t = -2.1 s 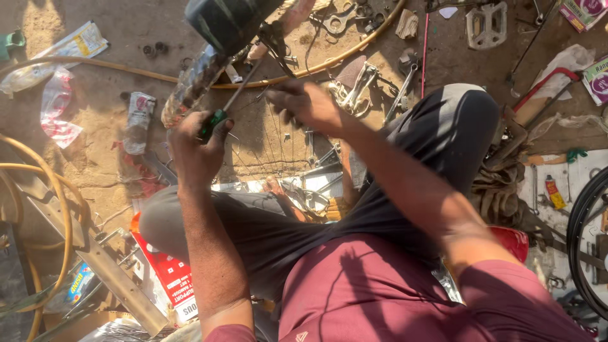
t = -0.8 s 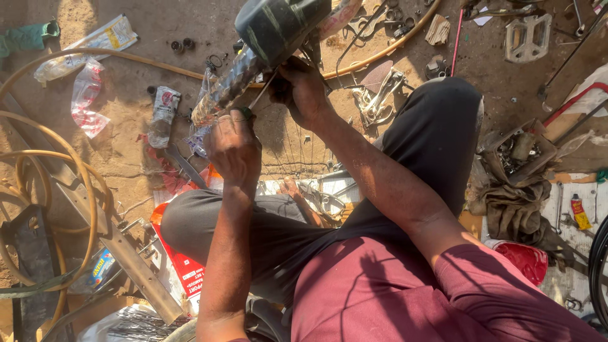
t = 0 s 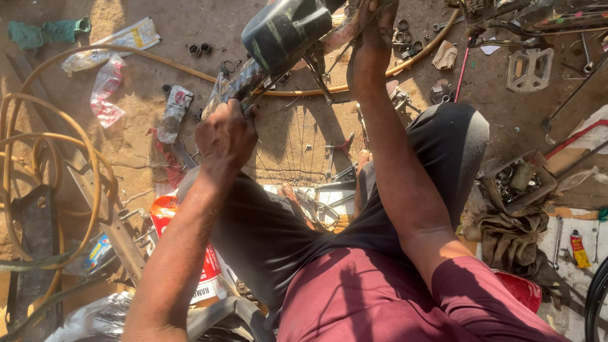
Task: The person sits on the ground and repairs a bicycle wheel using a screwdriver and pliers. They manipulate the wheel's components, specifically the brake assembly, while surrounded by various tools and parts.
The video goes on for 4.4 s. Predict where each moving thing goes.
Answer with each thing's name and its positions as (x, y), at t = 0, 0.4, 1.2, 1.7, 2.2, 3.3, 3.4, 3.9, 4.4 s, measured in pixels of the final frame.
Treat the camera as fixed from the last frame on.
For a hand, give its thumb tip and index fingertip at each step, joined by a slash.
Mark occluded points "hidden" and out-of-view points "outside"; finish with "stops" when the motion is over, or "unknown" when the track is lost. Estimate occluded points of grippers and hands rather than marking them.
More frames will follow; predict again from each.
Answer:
neon yellow bicycle with black mudguard: (287, 33) (290, 37) (291, 32) (290, 37) (291, 36) (305, 34) (303, 34) (294, 37) (294, 33)
left hand: (253, 104)/(241, 116) (262, 103)/(243, 109) (250, 97)/(246, 100) (260, 108)/(260, 123) (243, 93)/(245, 106) (264, 116)/(251, 116) (265, 112)/(252, 106) (246, 98)/(239, 113) (260, 108)/(250, 123)
right hand: (368, 11)/(371, 6) (354, 14)/outside (351, 23)/outside (349, 24)/outside (358, 21)/(368, 5) (362, 19)/outside (365, 21)/(378, 0) (355, 22)/(366, 11) (355, 17)/(368, 5)

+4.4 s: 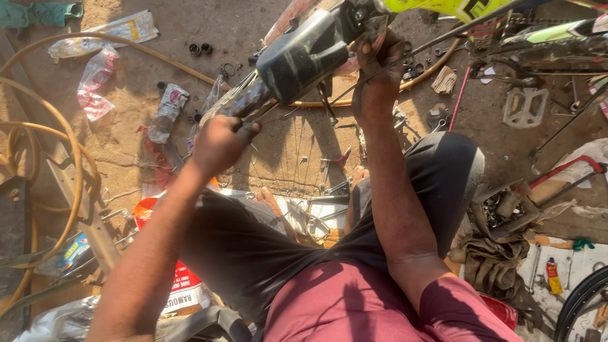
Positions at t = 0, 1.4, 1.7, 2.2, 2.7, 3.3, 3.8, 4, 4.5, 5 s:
green-handled screwdriver: (253, 123) (253, 130) (252, 122) (249, 141) (251, 126) (254, 125) (252, 141) (252, 134) (250, 143) (252, 141)
neon yellow bicycle with black mudguard: (302, 57) (303, 57) (306, 53) (308, 48) (309, 50) (314, 60) (313, 58) (310, 62) (310, 57) (305, 62)
left hand: (260, 127)/(248, 141) (255, 120)/(255, 144) (258, 125)/(242, 135) (253, 120)/(256, 137) (267, 125)/(245, 126) (256, 126)/(253, 133) (252, 126)/(260, 139) (260, 144)/(254, 151) (253, 122)/(256, 134) (262, 129)/(249, 128)
right hand: (365, 48)/(378, 38) (350, 64)/(362, 33) (354, 64)/(367, 38) (352, 66)/(363, 43) (352, 66)/(365, 42) (356, 74)/(370, 50) (357, 69)/(368, 55) (355, 73)/(367, 55) (354, 67)/(367, 50) (349, 71)/(365, 50)

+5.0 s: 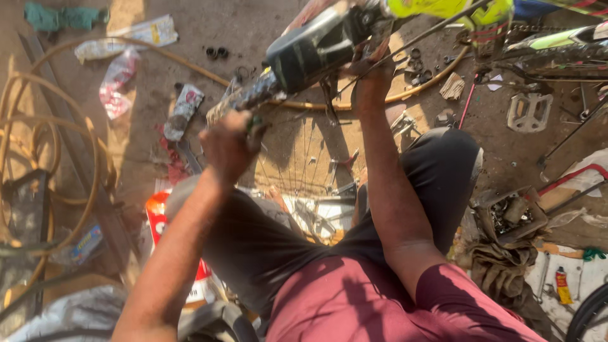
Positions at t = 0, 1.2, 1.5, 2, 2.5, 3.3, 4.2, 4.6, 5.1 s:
green-handled screwdriver: (257, 123) (254, 113) (261, 106) (251, 112) (249, 113) (278, 131) (254, 141) (245, 145) (245, 145)
red Y-shaped socket wrench: (349, 162) (349, 162) (349, 162) (349, 162) (349, 162) (349, 162) (310, 145) (294, 138) (293, 105)
neon yellow bicycle with black mudguard: (312, 51) (314, 48) (320, 37) (313, 43) (311, 45) (303, 29) (299, 49) (297, 57) (297, 57)
left hand: (266, 111)/(254, 110) (263, 110)/(260, 127) (266, 109)/(249, 114) (259, 98)/(260, 112) (264, 101)/(264, 119) (282, 138)/(270, 136) (294, 141)/(284, 136) (286, 126)/(280, 123) (284, 108)/(282, 103)
right hand: (354, 61)/(369, 42) (358, 60)/(369, 42) (369, 49)/(380, 30) (354, 55)/(363, 39) (350, 62)/(362, 37) (348, 57)/(356, 47) (337, 163)/(333, 154) (299, 139)/(299, 132) (311, 95)/(307, 87)

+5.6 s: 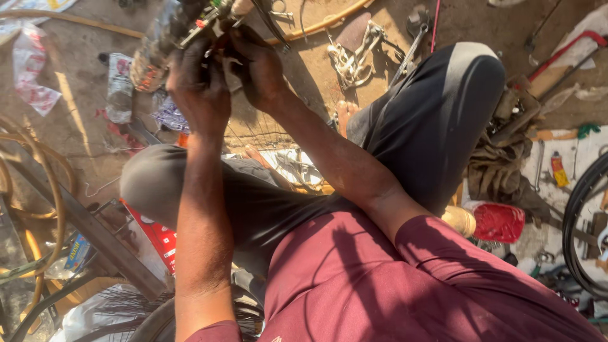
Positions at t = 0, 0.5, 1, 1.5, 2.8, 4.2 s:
red Y-shaped socket wrench: (220, 44) (215, 42) (211, 44) (214, 45) hidden (208, 59)
left hand: (212, 52)/(206, 36) (215, 49)/(209, 32) (213, 49)/(208, 36) (204, 40)/(217, 43) (215, 41)/(211, 35) (227, 60)/(221, 50)
right hand: (237, 31)/(224, 23) (240, 23)/(227, 16) (236, 20)/(225, 20) (237, 12)/(228, 8) (224, 35)/(220, 31) (228, 26)/(225, 6)

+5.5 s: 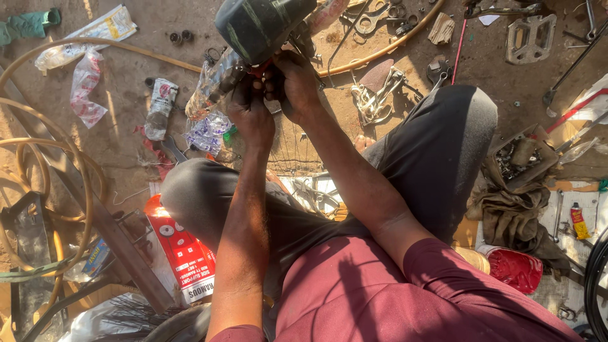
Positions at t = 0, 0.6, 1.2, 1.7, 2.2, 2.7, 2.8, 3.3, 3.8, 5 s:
red Y-shaped socket wrench: (258, 68) (258, 68) (259, 68) hidden hidden hidden hidden (270, 79) stops
neon yellow bicycle with black mudguard: (262, 24) (262, 24) (262, 24) (261, 4) (282, 1) (295, 1) outside (284, 21) stops
left hand: (256, 80)/(262, 70) (254, 83)/(261, 70) (258, 80)/(260, 68) (253, 89)/(256, 72) (264, 88)/(265, 79) (267, 93)/(267, 95) (267, 89)/(265, 91) (265, 84)/(262, 82) (262, 71)/(263, 62) (266, 84)/(256, 72)
right hand: (276, 52)/(269, 59) (278, 51)/(271, 58) (269, 62)/(272, 52) (254, 66)/(249, 61) (257, 72)/(248, 65) (255, 71)/(257, 58) (261, 71)/(257, 63) (274, 97)/(274, 86) (266, 88)/(268, 76) (280, 59)/(276, 60)

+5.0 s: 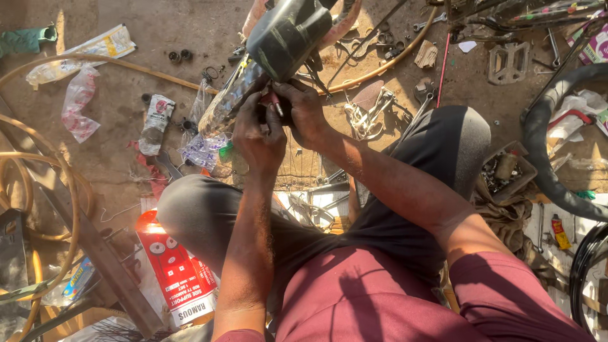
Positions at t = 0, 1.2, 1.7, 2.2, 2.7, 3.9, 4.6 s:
red Y-shaped socket wrench: (271, 99) hidden hidden hidden hidden hidden (236, 160)
red-handled pliers: hidden hidden (438, 234) (438, 234) hidden (472, 186) (346, 112)
left hand: (268, 106)/(259, 94) (289, 95)/(291, 90) (182, 99)/(180, 98) (234, 123)/(229, 126) (269, 140)/(264, 139) (344, 109)/(342, 94) (329, 118)/(336, 107)
right hand: (279, 82)/(275, 83) (266, 97)/(263, 90) (232, 122)/(226, 112) (285, 154)/(272, 137) (396, 208)/(394, 207) (451, 203)/(449, 200) (359, 129)/(352, 112)

